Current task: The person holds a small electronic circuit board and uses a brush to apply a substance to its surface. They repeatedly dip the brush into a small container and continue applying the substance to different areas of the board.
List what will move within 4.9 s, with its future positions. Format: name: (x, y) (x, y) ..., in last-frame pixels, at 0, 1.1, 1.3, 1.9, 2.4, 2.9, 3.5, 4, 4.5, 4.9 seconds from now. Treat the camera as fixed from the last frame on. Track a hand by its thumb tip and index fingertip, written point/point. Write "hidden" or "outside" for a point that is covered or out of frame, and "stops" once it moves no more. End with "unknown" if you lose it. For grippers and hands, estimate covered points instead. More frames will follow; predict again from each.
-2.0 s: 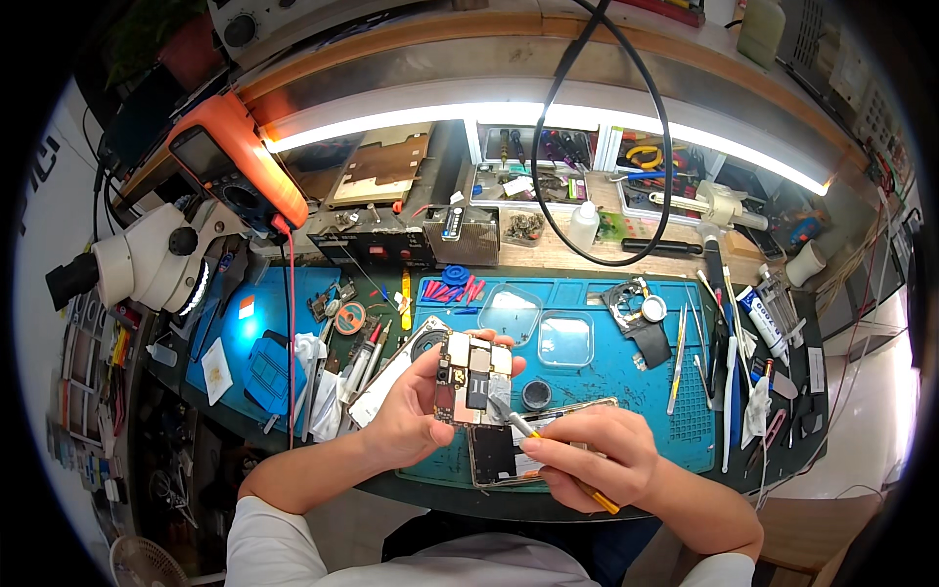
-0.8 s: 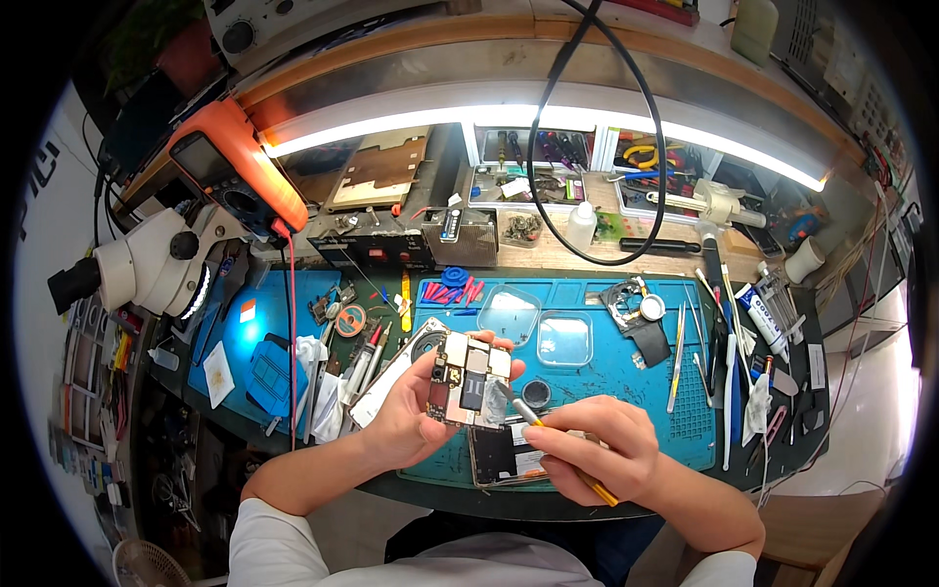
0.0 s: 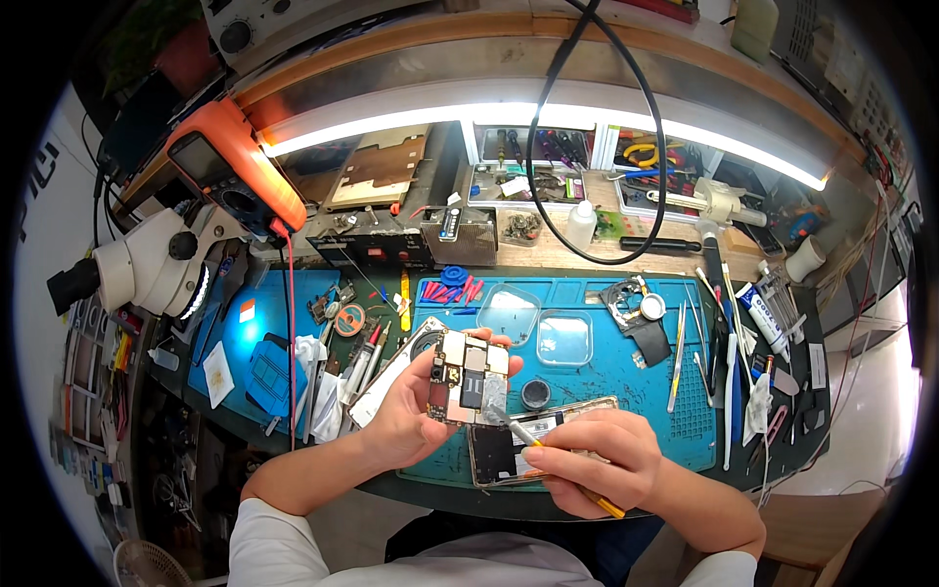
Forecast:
small phone circuit board: (468, 379) (464, 366) (463, 366) (461, 365) (460, 364) (457, 361) (458, 363) (463, 367) stops
left hand: (427, 430)/(483, 328) (446, 423)/(466, 316) (441, 421)/(468, 317) (424, 410)/(474, 317) (422, 409)/(473, 319) (418, 407)/(467, 314) (419, 408)/(472, 317) (424, 413)/(474, 319) (446, 434)/(476, 321) (423, 414)/(485, 329)

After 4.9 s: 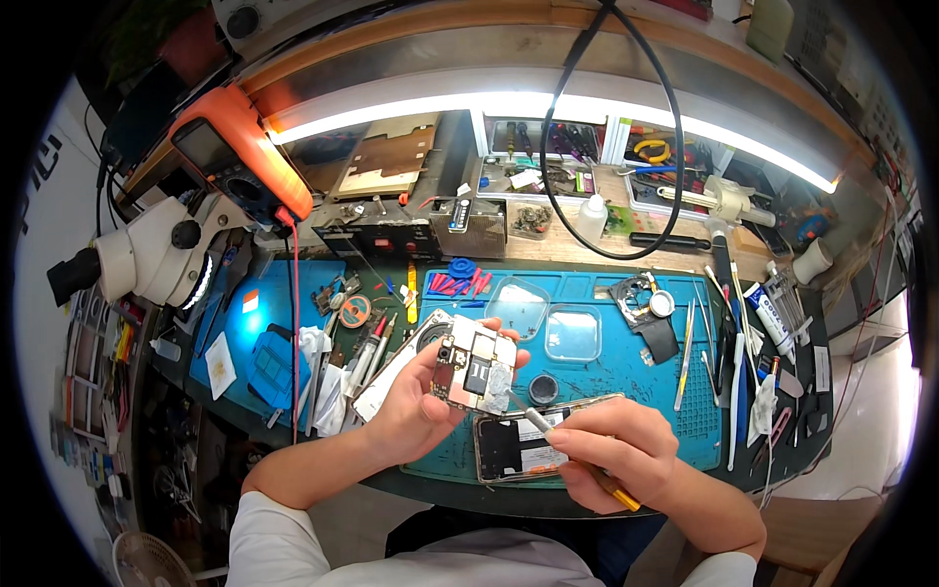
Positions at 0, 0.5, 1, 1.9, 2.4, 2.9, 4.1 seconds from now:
small phone circuit board: (474, 365) (475, 367) (475, 366) (468, 363) (463, 361) (460, 357) (462, 381)
left hand: (431, 409)/(493, 323) (437, 415)/(496, 324) (450, 420)/(482, 311) (464, 437)/(464, 310) (459, 425)/(457, 307) (445, 415)/(457, 303) (378, 389)/(506, 342)

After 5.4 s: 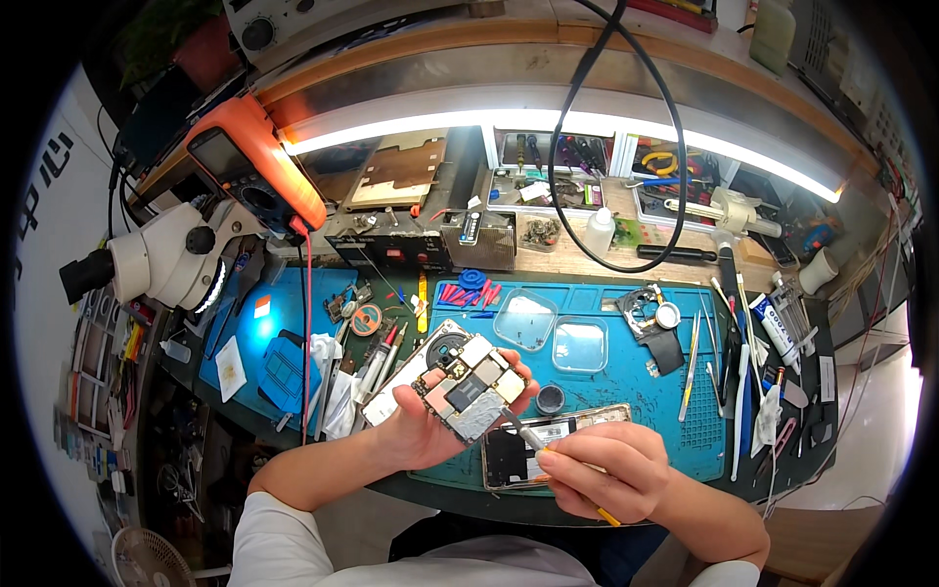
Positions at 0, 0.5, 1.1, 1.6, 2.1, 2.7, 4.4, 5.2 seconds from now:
small phone circuit board: (468, 389) (470, 380) (464, 377) (476, 363) (470, 350) (490, 376) (472, 373) (470, 374)
yellow-handled applicator tool: (559, 465) (556, 464) (569, 467) (639, 372) (602, 406) (610, 385) (574, 454) (567, 444)
left hand: (387, 391)/(514, 354) (394, 388)/(508, 341) (386, 375)/(509, 339) (405, 330)/(522, 347) (407, 321)/(505, 328) (442, 338)/(516, 355) (395, 334)/(518, 358) (393, 342)/(514, 357)
right hand: (555, 470)/(545, 456) (551, 467)/(542, 454) (568, 465)/(561, 448) (619, 384)/(621, 367) (577, 400)/(585, 401) (577, 384)/(586, 386) (561, 459)/(559, 445) (555, 449)/(553, 432)

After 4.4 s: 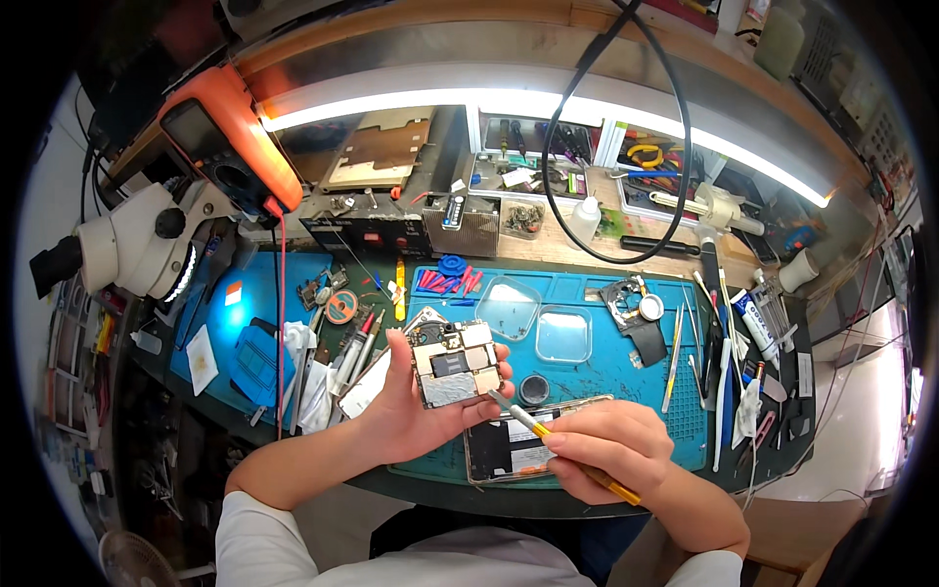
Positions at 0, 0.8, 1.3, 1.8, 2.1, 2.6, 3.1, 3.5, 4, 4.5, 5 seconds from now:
yellow-handled applicator tool: (563, 448) (555, 438) (546, 439) (553, 436) (553, 435) (548, 436) (552, 438) stops
left hand: (373, 323)/(501, 348) (372, 332)/(496, 347) (375, 353)/(496, 337) (373, 347)/(492, 335) (372, 346)/(492, 334) (376, 352)/(491, 334) (379, 360)/(496, 339) (382, 370)/(497, 340) (372, 357)/(493, 338) stops

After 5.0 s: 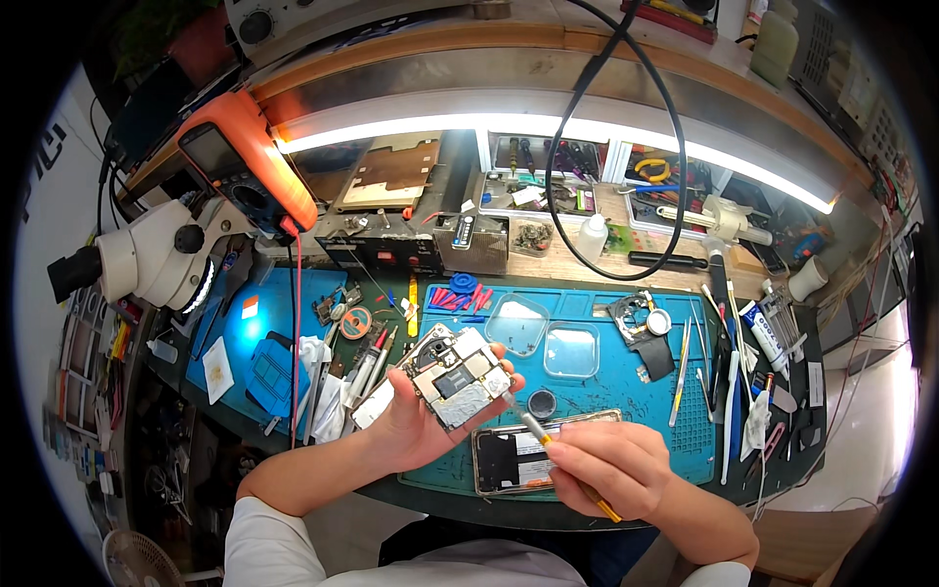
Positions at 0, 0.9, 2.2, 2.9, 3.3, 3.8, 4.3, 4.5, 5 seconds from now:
yellow-handled applicator tool: (559, 453) (615, 400) (613, 406) (626, 407) (699, 331) (597, 384) (571, 412) (576, 411) (557, 423)
left hand: (379, 370)/(499, 347) (389, 344)/(503, 353) (376, 346)/(499, 346) (379, 352)/(506, 349) (377, 339)/(499, 338) (379, 344)/(500, 337) (366, 333)/(492, 342) (366, 327)/(491, 348) (358, 332)/(489, 354)
right hand: (555, 460)/(553, 446) (600, 410)/(609, 391) (591, 400)/(591, 402) (613, 395)/(609, 399) (727, 312)/(689, 325) (638, 410)/(600, 379) (602, 438)/(573, 408) (598, 429)/(580, 402) (565, 434)/(551, 407)

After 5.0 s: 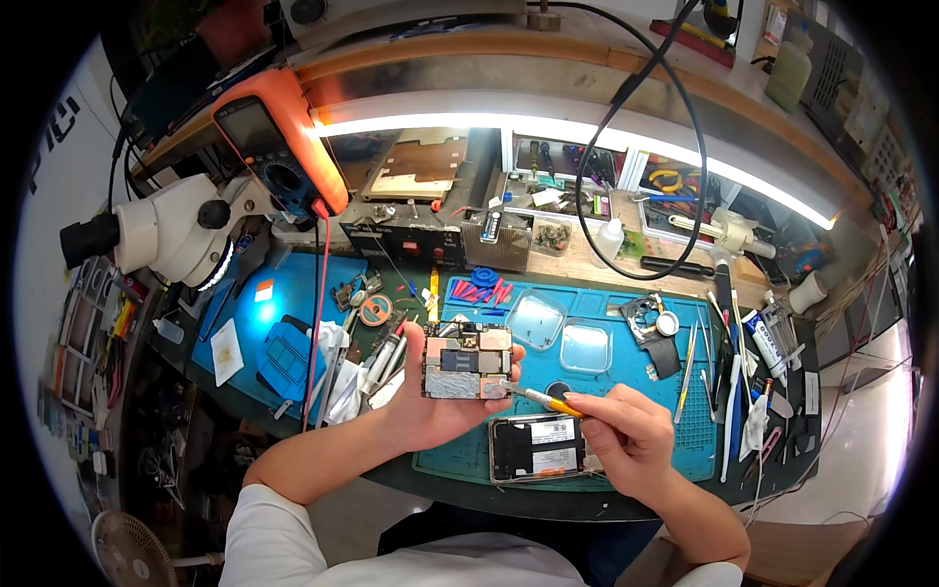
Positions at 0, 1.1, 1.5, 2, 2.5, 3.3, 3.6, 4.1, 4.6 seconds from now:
left hand: (386, 316)/(511, 345) (389, 319)/(504, 342) (393, 325)/(513, 343) (391, 322)/(512, 345) (386, 317)/(507, 343) (402, 359)/(499, 317) (405, 365)/(500, 319) (406, 374)/(499, 315) unknown
right hand: (581, 424)/(571, 395) (595, 418)/(587, 392) (586, 419)/(569, 408) (578, 423)/(568, 400) (577, 422)/(569, 401) (562, 427)/(554, 401) (561, 424)/(558, 396) (562, 425)/(554, 391) (566, 428)/(551, 389)

